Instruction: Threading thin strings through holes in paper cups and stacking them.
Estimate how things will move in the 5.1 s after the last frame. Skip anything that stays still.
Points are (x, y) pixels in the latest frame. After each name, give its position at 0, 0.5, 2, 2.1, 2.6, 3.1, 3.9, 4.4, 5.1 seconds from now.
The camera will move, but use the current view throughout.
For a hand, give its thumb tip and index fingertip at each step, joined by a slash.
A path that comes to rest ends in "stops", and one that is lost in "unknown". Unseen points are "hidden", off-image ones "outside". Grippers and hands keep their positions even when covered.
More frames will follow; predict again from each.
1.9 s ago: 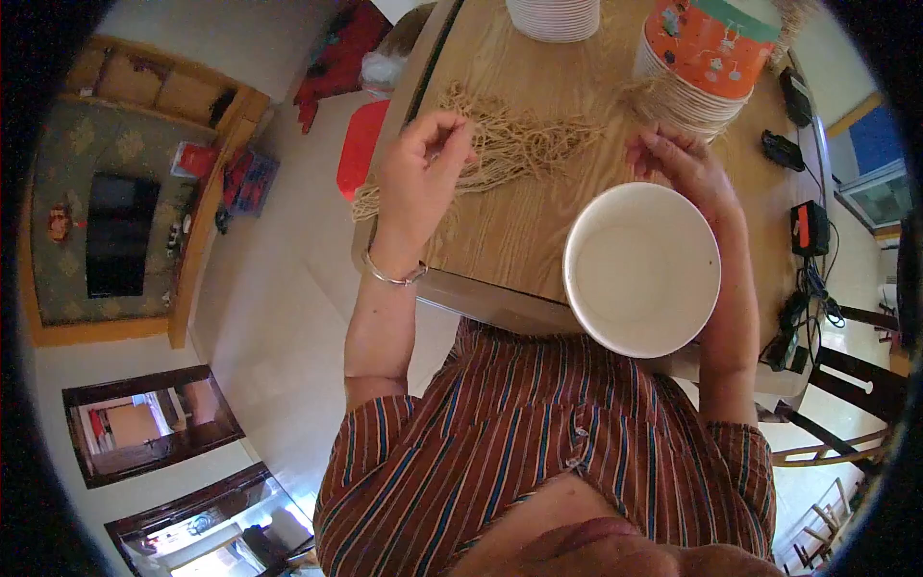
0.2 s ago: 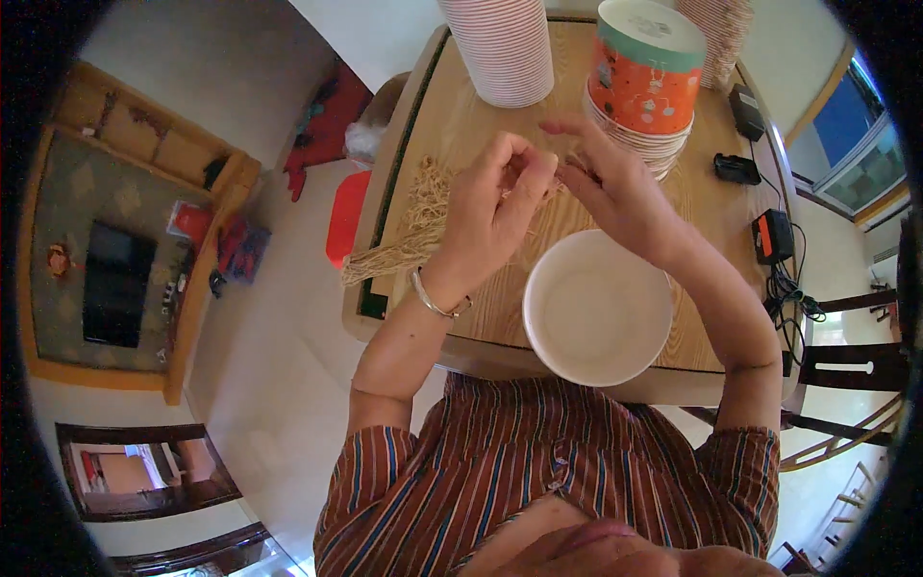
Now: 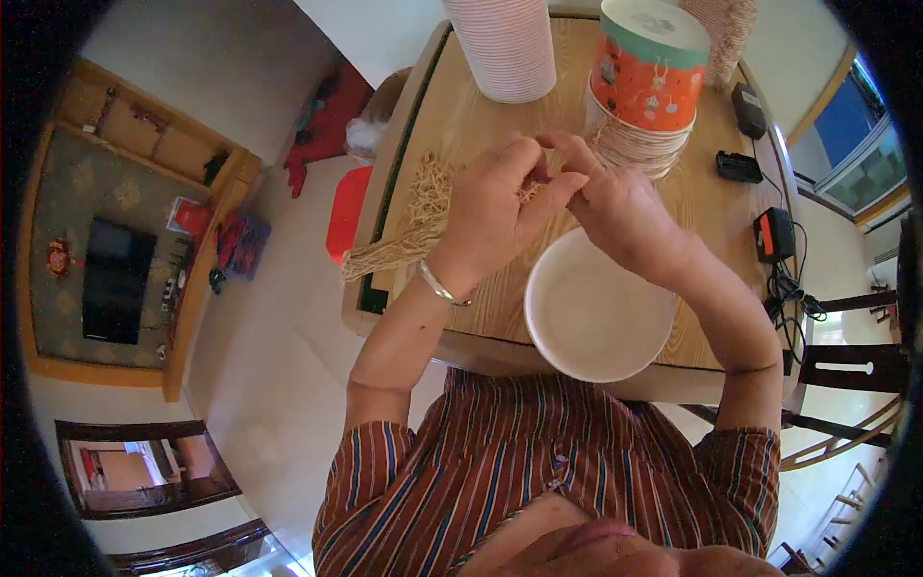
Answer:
thin tan string: (560, 171) (564, 176) (571, 214) (569, 218) (563, 257) (600, 243) (578, 257) stops
left hand: (575, 178)/(540, 177) (557, 173)/(544, 174) (552, 222)/(558, 213) (551, 229)/(559, 217) (551, 265)/(561, 253) (519, 279)/(528, 273) (518, 330)/(515, 302) stops
right hand: (558, 188)/(555, 140) (559, 192)/(560, 165) (583, 218)/(585, 214) (584, 224)/(585, 221) (578, 267)/(582, 254) (570, 294)/(576, 290) (547, 315)/(553, 325) stops

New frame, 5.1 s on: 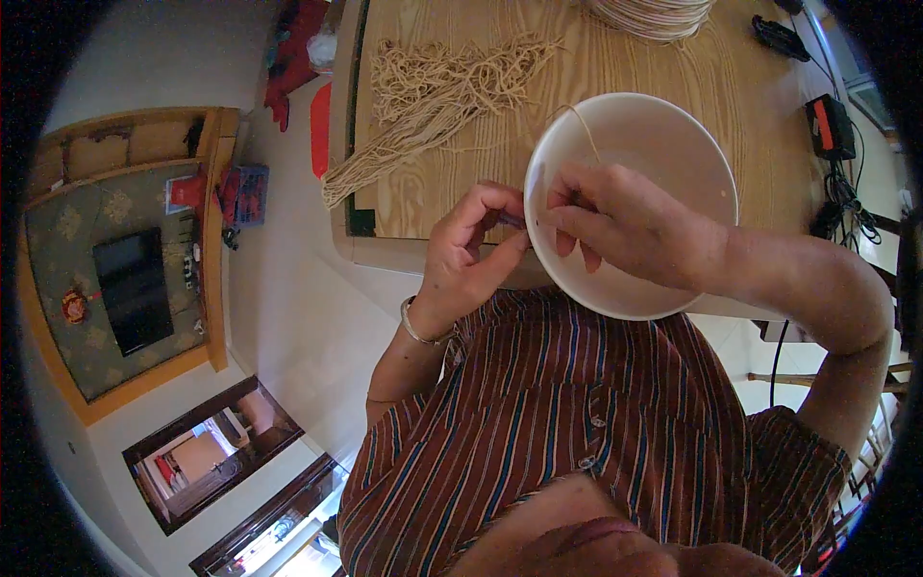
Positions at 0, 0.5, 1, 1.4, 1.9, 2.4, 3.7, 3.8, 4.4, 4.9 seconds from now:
thin tan string: (590, 136) (586, 134) (570, 129) (581, 135) (573, 129) (577, 135) (574, 136) (573, 136) (575, 135) (505, 210)
left hand: (526, 236)/(522, 209) (494, 215)/(492, 194) (542, 223)/(530, 222) (535, 216)/(530, 215) (525, 217)/(529, 206) (521, 239)/(515, 207) (523, 239)/(518, 209) (522, 238)/(517, 211) (519, 231)/(517, 217) (468, 207)/(460, 198)
right hand: (558, 221)/(566, 228) (565, 219)/(570, 232) (560, 234)/(563, 235) (565, 231)/(568, 215) (571, 219)/(565, 215) (567, 233)/(569, 235) (551, 232)/(551, 232) (548, 231)/(547, 231) (544, 228)/(544, 231) (579, 221)/(576, 210)

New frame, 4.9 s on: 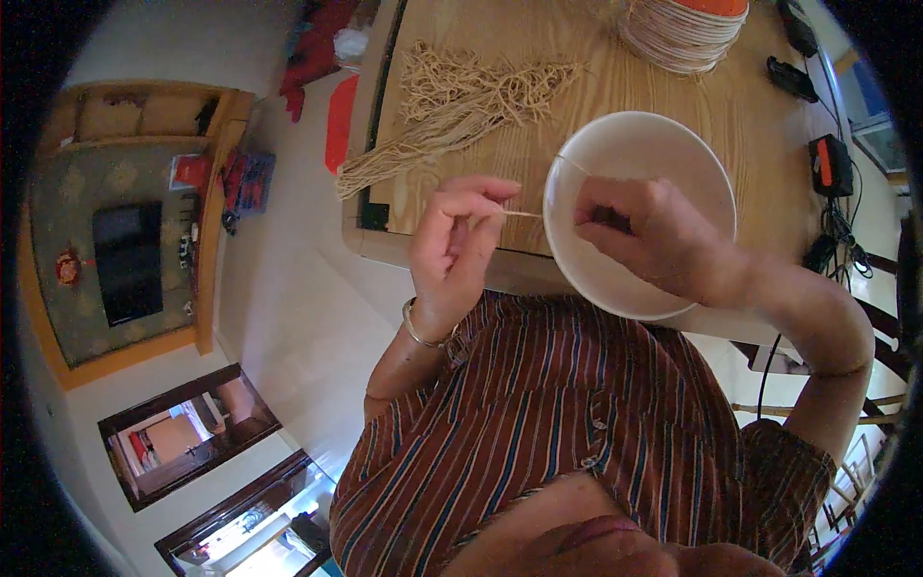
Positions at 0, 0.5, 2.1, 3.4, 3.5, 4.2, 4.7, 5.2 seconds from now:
thin tan string: (525, 213) (569, 163) (586, 165) (588, 150) stops
left hand: (492, 208)/(485, 197) (556, 197)/(562, 178) (585, 263)/(605, 255) (569, 203)/(566, 194) (568, 202)/(566, 192) (569, 207)/(570, 199) (572, 213)/(574, 204) (574, 212)/(577, 210)
right hand: (591, 231)/(590, 221) (597, 246)/(578, 206) (587, 218)/(618, 242) (598, 209)/(597, 193) (598, 208)/(598, 191) (601, 209)/(600, 198) (597, 212)/(595, 211) (606, 208)/(602, 195)

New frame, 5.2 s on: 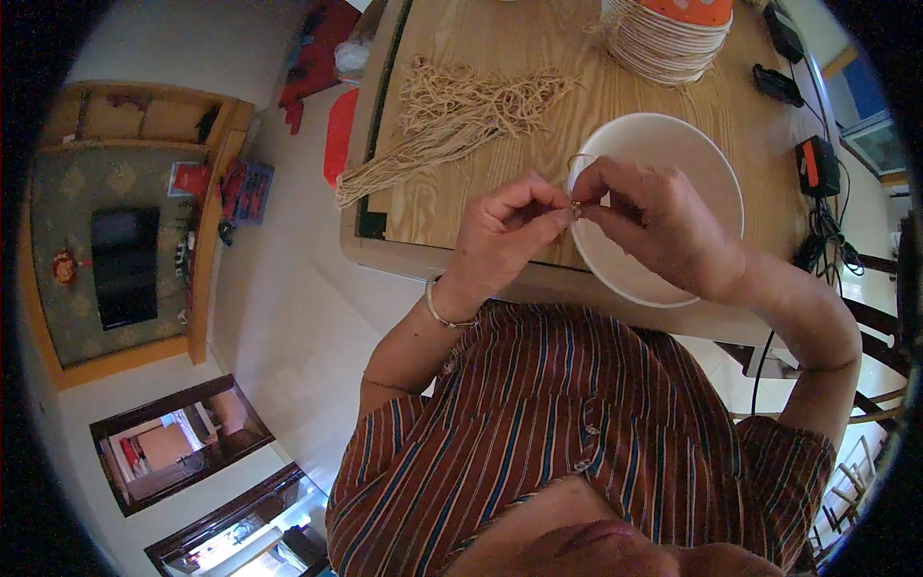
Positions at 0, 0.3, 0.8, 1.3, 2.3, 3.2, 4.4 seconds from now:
thin tan string: (575, 159) (577, 158) (573, 164) (575, 164) (573, 163) (585, 217) (594, 225)
right hand: (594, 212)/(590, 199) (593, 217)/(587, 200) (595, 234)/(590, 227) (592, 234)/(588, 212) (588, 218)/(591, 225) (594, 235)/(582, 206) (592, 200)/(597, 227)

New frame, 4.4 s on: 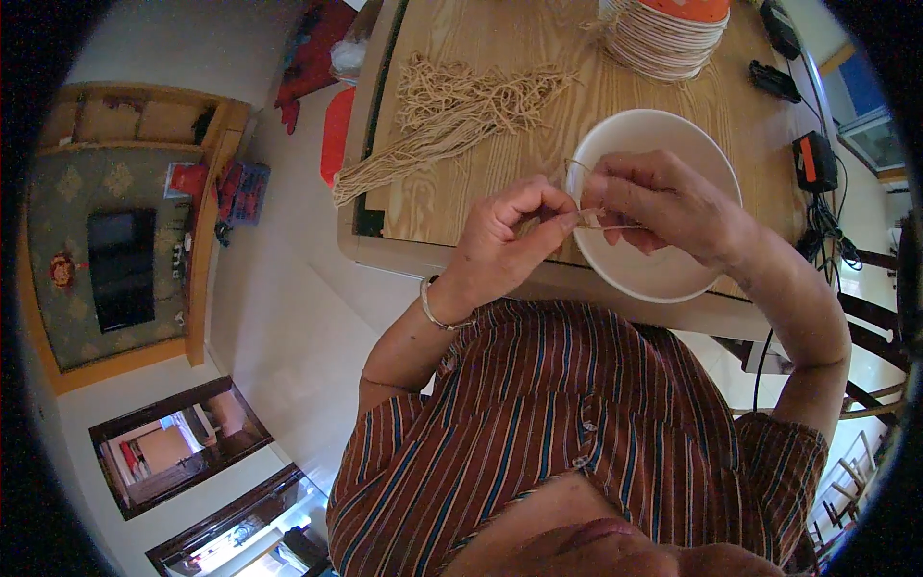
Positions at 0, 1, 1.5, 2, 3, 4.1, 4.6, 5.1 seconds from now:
paper cup with white interior: (653, 205) (653, 205) (653, 205) (653, 205) (653, 205) (653, 205) (650, 204) (591, 182)
thin tan string: (594, 221) (586, 224) (580, 225) (581, 232) (574, 225) (582, 243) (671, 175) (658, 286)
left hand: (567, 225)/(566, 223) (568, 241)/(571, 226) (565, 237)/(564, 224) (563, 242)/(558, 231) (568, 244)/(566, 222) (573, 256)/(573, 238) (574, 259)/(574, 246) (626, 286)/(640, 249)
right hand: (593, 195)/(598, 223) (592, 218)/(598, 219) (590, 236)/(597, 233) (599, 247)/(609, 237) (588, 236)/(597, 229) (597, 249)/(571, 219) (765, 24)/(754, 16) outside

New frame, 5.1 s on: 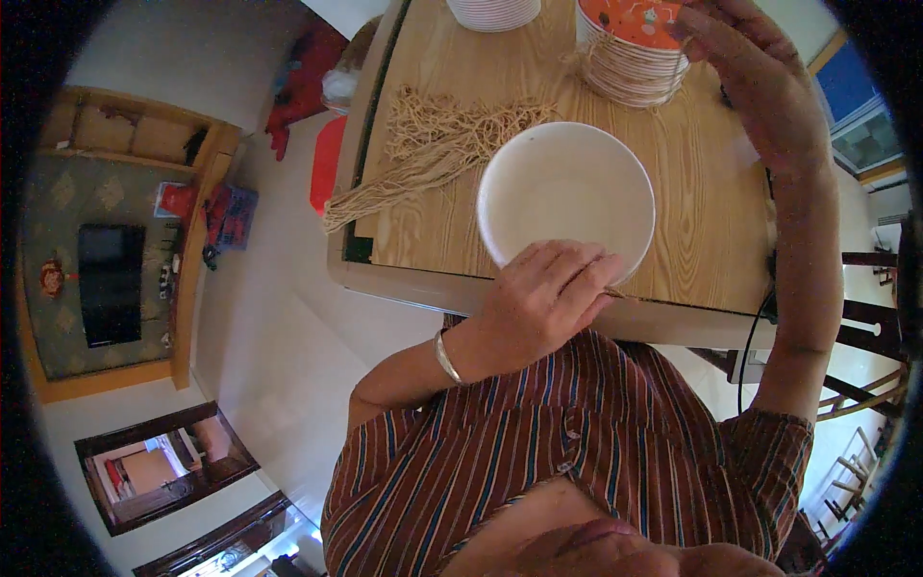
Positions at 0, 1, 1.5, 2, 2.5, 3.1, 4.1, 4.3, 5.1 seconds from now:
thin tan string: (629, 297) (643, 257) (635, 218) (551, 154) (597, 168) (610, 189) (547, 169) (549, 165) (551, 185)
left hand: (602, 302)/(613, 267) (568, 187)/(582, 145) (547, 178)/(571, 165) (526, 177)/(543, 177) (529, 162)/(549, 143) (525, 177)/(528, 168) (490, 153)/(504, 161) (494, 132)/(517, 166) (533, 173)/(535, 188)
right hand: (685, 7)/outside (586, 140)/(562, 131) (590, 149)/(561, 145) (595, 113)/(573, 119) (574, 126)/(554, 122) (620, 106)/(603, 94) (569, 183)/(575, 185) (573, 182)/(580, 184) (567, 192)/(577, 188)

